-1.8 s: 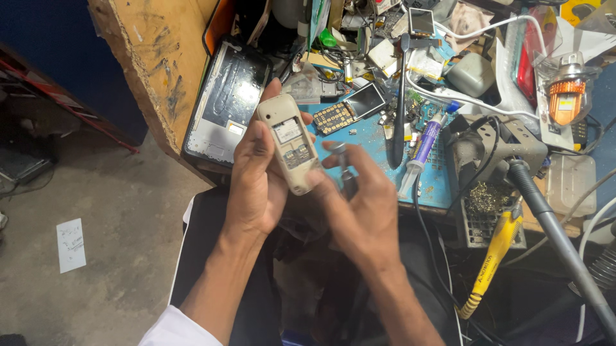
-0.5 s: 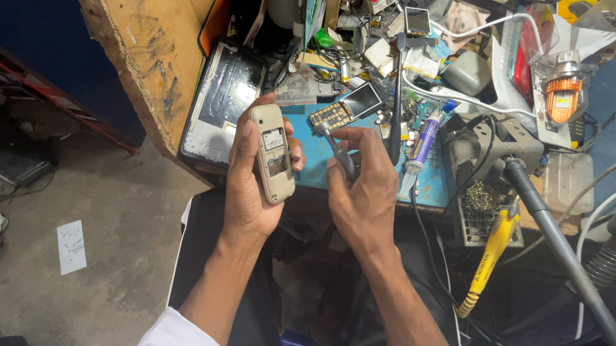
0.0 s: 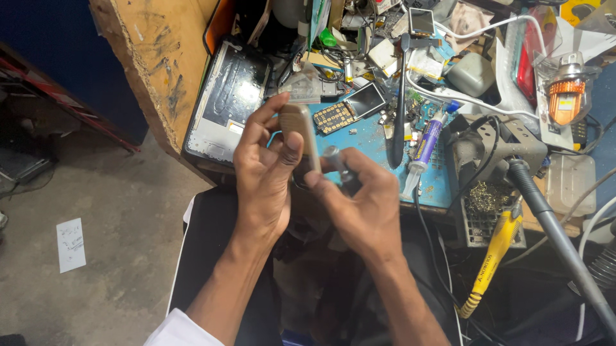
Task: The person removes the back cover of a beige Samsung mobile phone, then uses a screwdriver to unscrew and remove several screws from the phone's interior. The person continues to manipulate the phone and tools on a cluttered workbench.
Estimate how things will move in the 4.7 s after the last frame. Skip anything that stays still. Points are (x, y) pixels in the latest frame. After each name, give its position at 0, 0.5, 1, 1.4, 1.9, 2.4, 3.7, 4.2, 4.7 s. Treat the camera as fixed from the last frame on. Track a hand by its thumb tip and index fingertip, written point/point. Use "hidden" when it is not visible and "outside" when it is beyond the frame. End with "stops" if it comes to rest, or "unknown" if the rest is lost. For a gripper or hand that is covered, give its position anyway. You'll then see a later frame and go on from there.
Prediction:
beige Samsung keypad phone: (300, 144) (320, 145) (313, 153) (317, 159) (310, 172) (285, 158) (297, 158) (300, 152) (298, 151)
gray precision screwdriver: (346, 176) (370, 170) (367, 168) (388, 164) (367, 151) (323, 148) (330, 171) stops
black toothbrush: (400, 104) (400, 104) (400, 104) (400, 104) (400, 104) (400, 104) (407, 114) (360, 150) (345, 173)
left hand: (298, 140)/(286, 96) (300, 136)/(310, 129) (302, 141)/(300, 124) (294, 164)/(286, 156) (306, 180)/(305, 156) (280, 162)/(273, 142) (295, 162)/(292, 142) (296, 164)/(292, 131) (294, 163)/(290, 128)
right hand: (310, 177)/(320, 167) (338, 166)/(334, 156) (337, 163)/(336, 150) (353, 154)/(360, 141) (354, 149)/(354, 130) (318, 155)/(320, 131) (393, 145)/(400, 127) (373, 176)/(368, 153) (364, 191)/(355, 168)

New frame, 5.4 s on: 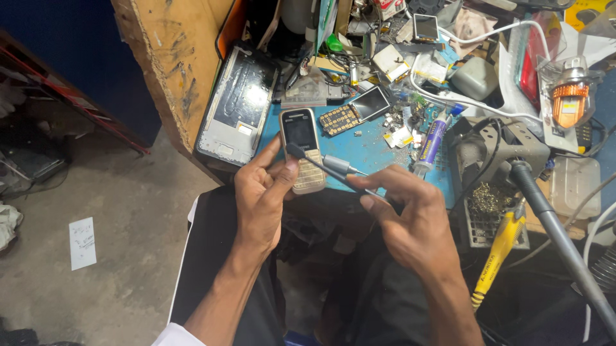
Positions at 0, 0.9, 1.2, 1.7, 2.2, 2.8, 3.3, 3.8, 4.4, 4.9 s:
beige Samsung keypad phone: (302, 151) (298, 150) (300, 147) (308, 158) (273, 148) (284, 155) (278, 150) (273, 150) (275, 146) (284, 151)
black toothbrush: (342, 179) (352, 194) (344, 170) (318, 151) (332, 149) (324, 149) (328, 174) (327, 191) (323, 198) (338, 157)
left hand: (298, 162)/(292, 128) (291, 159)/(288, 125) (293, 159)/(291, 126) (288, 158)/(304, 137) (238, 153)/(283, 116) (254, 144)/(305, 130) (246, 141)/(304, 123) (241, 139)/(298, 124) (242, 136)/(300, 123) (252, 139)/(307, 130)
right hand: (365, 194)/(354, 173) (381, 217)/(369, 199) (365, 193)/(354, 167) (333, 185)/(330, 156) (348, 189)/(346, 159) (338, 183)/(333, 157) (344, 199)/(336, 179) (349, 207)/(337, 187) (349, 217)/(339, 199) (356, 188)/(349, 165)

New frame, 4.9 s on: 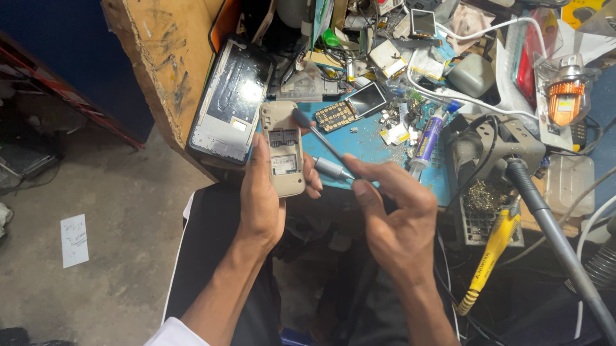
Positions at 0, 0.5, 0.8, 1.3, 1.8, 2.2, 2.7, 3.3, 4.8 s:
beige Samsung keypad phone: (283, 149) (290, 153) (279, 154) (286, 155) (289, 154) (311, 153) (325, 135) (359, 123) (347, 51)
black toothbrush: (338, 156) (347, 154) (400, 133) (399, 100) (399, 95) stops
left hand: (251, 137)/(306, 128) (262, 139)/(318, 133) (252, 145)/(302, 127) (265, 146)/(305, 128) (268, 146)/(308, 126) (320, 158)/(313, 126) (340, 145)/(318, 114) (313, 126)/(307, 115) (317, 137)/(315, 130)
right hand: (355, 187)/(348, 163) (360, 181)/(356, 156) (398, 180)/(408, 148) (379, 149)/(392, 109) (377, 136)/(388, 107) (389, 122)/(400, 95) (330, 181)/(337, 151) (362, 154)/(378, 135) (352, 83)/(354, 64)

